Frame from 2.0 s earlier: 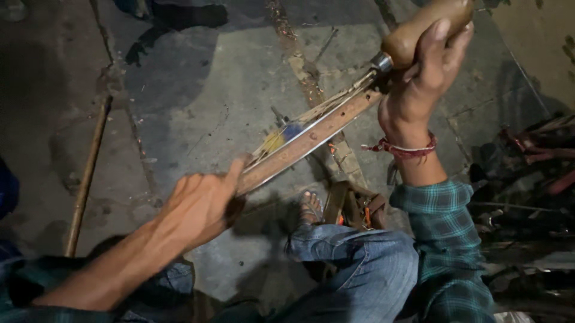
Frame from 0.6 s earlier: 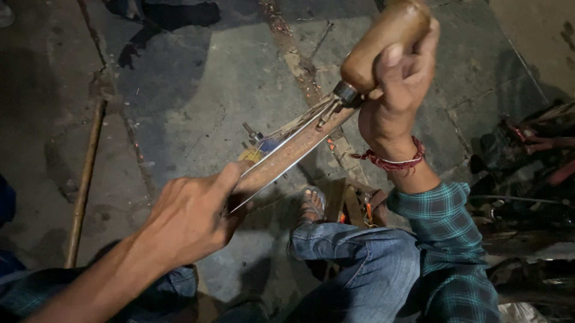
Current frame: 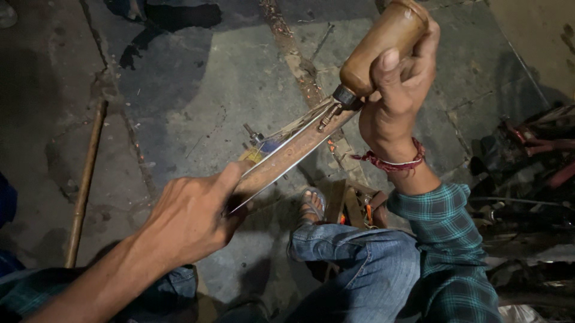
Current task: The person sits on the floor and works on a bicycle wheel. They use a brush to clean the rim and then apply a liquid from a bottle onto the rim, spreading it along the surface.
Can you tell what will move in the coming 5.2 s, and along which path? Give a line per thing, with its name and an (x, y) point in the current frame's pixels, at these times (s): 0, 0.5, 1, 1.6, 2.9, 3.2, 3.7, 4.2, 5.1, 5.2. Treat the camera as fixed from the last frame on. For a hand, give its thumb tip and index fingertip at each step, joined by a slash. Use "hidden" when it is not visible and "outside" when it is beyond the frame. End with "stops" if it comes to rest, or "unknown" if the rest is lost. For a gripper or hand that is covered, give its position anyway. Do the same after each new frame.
brown plastic oil bottle with nozzle: (380, 50) (382, 48) (366, 61) (362, 62) (385, 48) (382, 49) (379, 49) (386, 49) (356, 76) (364, 72)
left hand: (242, 211)/(245, 168) (223, 210)/(239, 168) (247, 208)/(259, 150) (248, 205)/(259, 148) (247, 196)/(245, 157) (247, 196)/(246, 155) (250, 193)/(248, 152) (248, 193)/(250, 150) (242, 198)/(250, 152) (242, 195)/(248, 153)
right hand: (392, 61)/(404, 20) (397, 58)/(408, 17) (378, 76)/(400, 24) (366, 76)/(392, 18) (393, 57)/(422, 7) (384, 59)/(412, 10) (381, 63)/(409, 10) (393, 55)/(421, 10) (357, 92)/(397, 31) (367, 86)/(404, 28)

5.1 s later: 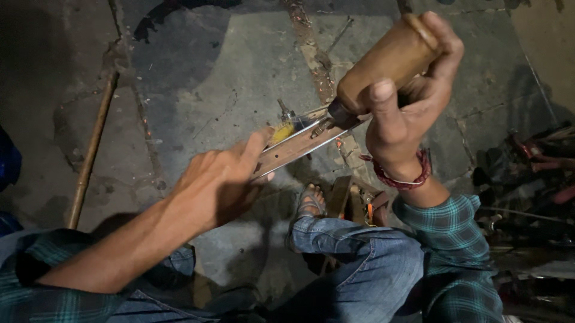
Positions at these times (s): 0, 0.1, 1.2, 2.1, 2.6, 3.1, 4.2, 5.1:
brown plastic oil bottle with nozzle: (385, 68) (393, 64) (410, 51) (431, 43) (436, 40) (464, 28) (479, 26) (476, 19)
spoked bicycle wheel with rusty rim: (296, 145) (298, 145) (308, 139) (312, 136) (311, 136) (320, 128) (324, 134) (323, 134)
left hand: (251, 182)/(263, 137) (251, 180)/(261, 138) (240, 186)/(253, 134) (248, 182)/(257, 135) (247, 191)/(258, 134) (243, 185)/(245, 139) (267, 194)/(255, 154) (254, 192)/(248, 144)
right hand: (384, 84)/(432, 25) (395, 79)/(439, 24) (411, 65)/(448, 12) (446, 54)/(473, 8) (453, 54)/(483, 13) (493, 43)/(517, 12) (514, 42)/(524, 18) (512, 33)/(493, 7)

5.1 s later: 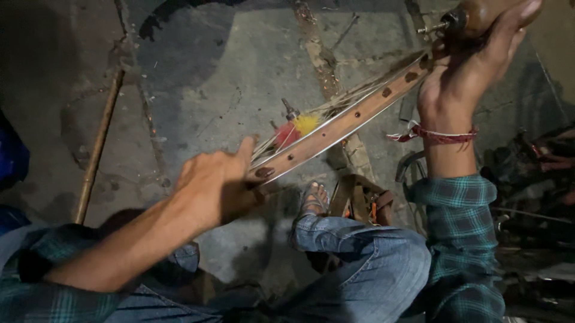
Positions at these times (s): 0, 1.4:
left hand: (258, 190)/(252, 141) (243, 198)/(246, 138)
right hand: (522, 29)/(503, 2) (511, 45)/(516, 6)

